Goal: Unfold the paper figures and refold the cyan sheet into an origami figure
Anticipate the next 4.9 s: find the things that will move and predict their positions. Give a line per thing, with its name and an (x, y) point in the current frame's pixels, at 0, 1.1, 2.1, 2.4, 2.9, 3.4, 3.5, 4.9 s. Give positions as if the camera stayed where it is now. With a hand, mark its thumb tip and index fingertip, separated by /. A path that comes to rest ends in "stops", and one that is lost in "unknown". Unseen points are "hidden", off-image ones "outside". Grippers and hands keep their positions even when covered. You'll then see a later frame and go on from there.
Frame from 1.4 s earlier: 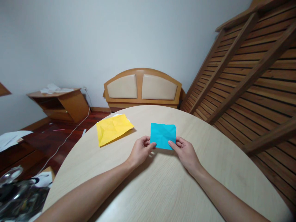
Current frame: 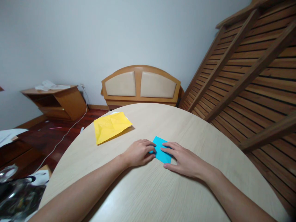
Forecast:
folded cyan paper: (162, 150) (161, 146) stops
left hand: (155, 156)/(157, 154) (154, 151)/(152, 154) (151, 145)/(152, 144) (152, 146)/(155, 144) (155, 147)/(158, 144) (154, 147)/(159, 144) stops
right hand: (164, 164)/(159, 151) (164, 159)/(160, 153) (165, 142)/(163, 138) (163, 143)/(160, 140) (161, 146)/(158, 142) unknown

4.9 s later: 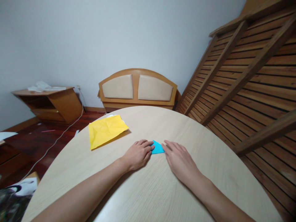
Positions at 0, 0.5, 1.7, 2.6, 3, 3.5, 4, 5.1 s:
left hand: (152, 152)/(156, 148) (152, 153)/(156, 148) (148, 151)/(155, 146) (147, 151)/(155, 146) (147, 152)/(155, 145) (145, 154)/(151, 153) (149, 158)/(153, 156) (152, 159)/(157, 158)
right hand: (165, 153)/(159, 147) (155, 167)/(158, 151) (155, 165)/(151, 153) (155, 166)/(149, 157) (154, 167)/(146, 158) (154, 168)/(146, 160) (157, 170)/(152, 153) (158, 156)/(156, 153)

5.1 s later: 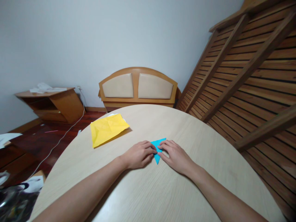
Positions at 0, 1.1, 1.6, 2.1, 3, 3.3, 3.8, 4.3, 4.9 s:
folded cyan paper: (158, 148) (157, 147) (156, 148) (156, 150) (157, 144) (155, 141) (154, 142) (158, 146) (156, 145)
left hand: (154, 156)/(158, 154) (152, 152)/(153, 151) (155, 156)/(151, 153) (155, 159)/(156, 153) (155, 145)/(151, 133) (153, 141)/(147, 130) (154, 146)/(154, 135) (154, 149)/(157, 134) (149, 151)/(154, 132)
right hand: (159, 153)/(157, 150) (159, 162)/(155, 148) (161, 159)/(155, 156) (161, 156)/(158, 153) (162, 146)/(157, 145) (161, 144)/(157, 143) (159, 147)/(154, 141) (162, 147)/(156, 138) (164, 148)/(156, 141)

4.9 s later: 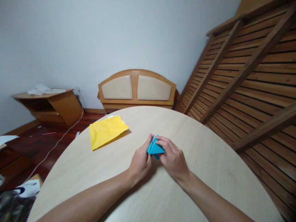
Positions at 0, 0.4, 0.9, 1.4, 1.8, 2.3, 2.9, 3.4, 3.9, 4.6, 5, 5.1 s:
folded cyan paper: (155, 147) (150, 148) (154, 153) (155, 154) (155, 150) (153, 147) (157, 153) (158, 154) (157, 156) (155, 159) (153, 153) (153, 152)
left hand: (149, 153)/(153, 134) (149, 155)/(153, 135) (149, 154)/(158, 147) (151, 154)/(158, 144) (145, 155)/(156, 139) (145, 150)/(151, 136) (149, 149)/(156, 142) (154, 148)/(158, 146) (154, 146)/(155, 149) (152, 146)/(151, 149) (147, 142)/(147, 143) (148, 142)/(148, 143)
right hand: (163, 150)/(155, 143) (157, 157)/(152, 146) (162, 145)/(159, 142) (170, 141)/(159, 141) (162, 145)/(163, 143) (158, 151)/(157, 141) (161, 148)/(154, 142) (162, 145)/(155, 143) (157, 149)/(155, 149) (155, 149)/(155, 150) (153, 153)/(156, 150) (154, 152)/(156, 148)

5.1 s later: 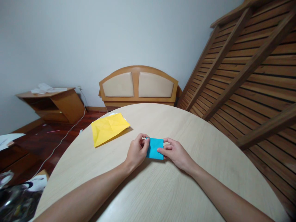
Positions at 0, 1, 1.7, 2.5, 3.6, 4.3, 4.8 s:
left hand: (150, 139)/(150, 140) (152, 143)/(153, 144) (155, 153)/(159, 150) (156, 157)/(158, 150) (156, 153)/(156, 152) (156, 154)/(158, 151) (156, 154)/(158, 148)
right hand: (156, 149)/(158, 145) (162, 156)/(155, 151) (161, 151)/(157, 147) (159, 162)/(155, 144) (160, 154)/(157, 151) stops

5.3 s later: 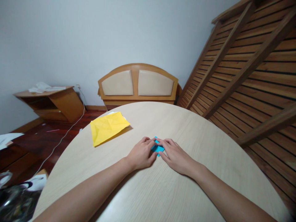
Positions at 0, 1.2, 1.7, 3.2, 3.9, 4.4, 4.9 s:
left hand: (157, 153)/(160, 147) (161, 154)/(158, 151) (159, 152)/(160, 149) (156, 153)/(160, 143) (153, 146)/(154, 147) (151, 143)/(155, 143) (154, 148)/(157, 146)
right hand: (159, 152)/(155, 140) (165, 148)/(156, 138) (169, 141)/(162, 138) (160, 155)/(155, 144) (161, 147)/(157, 148) (162, 142)/(159, 143) (161, 147)/(156, 146)

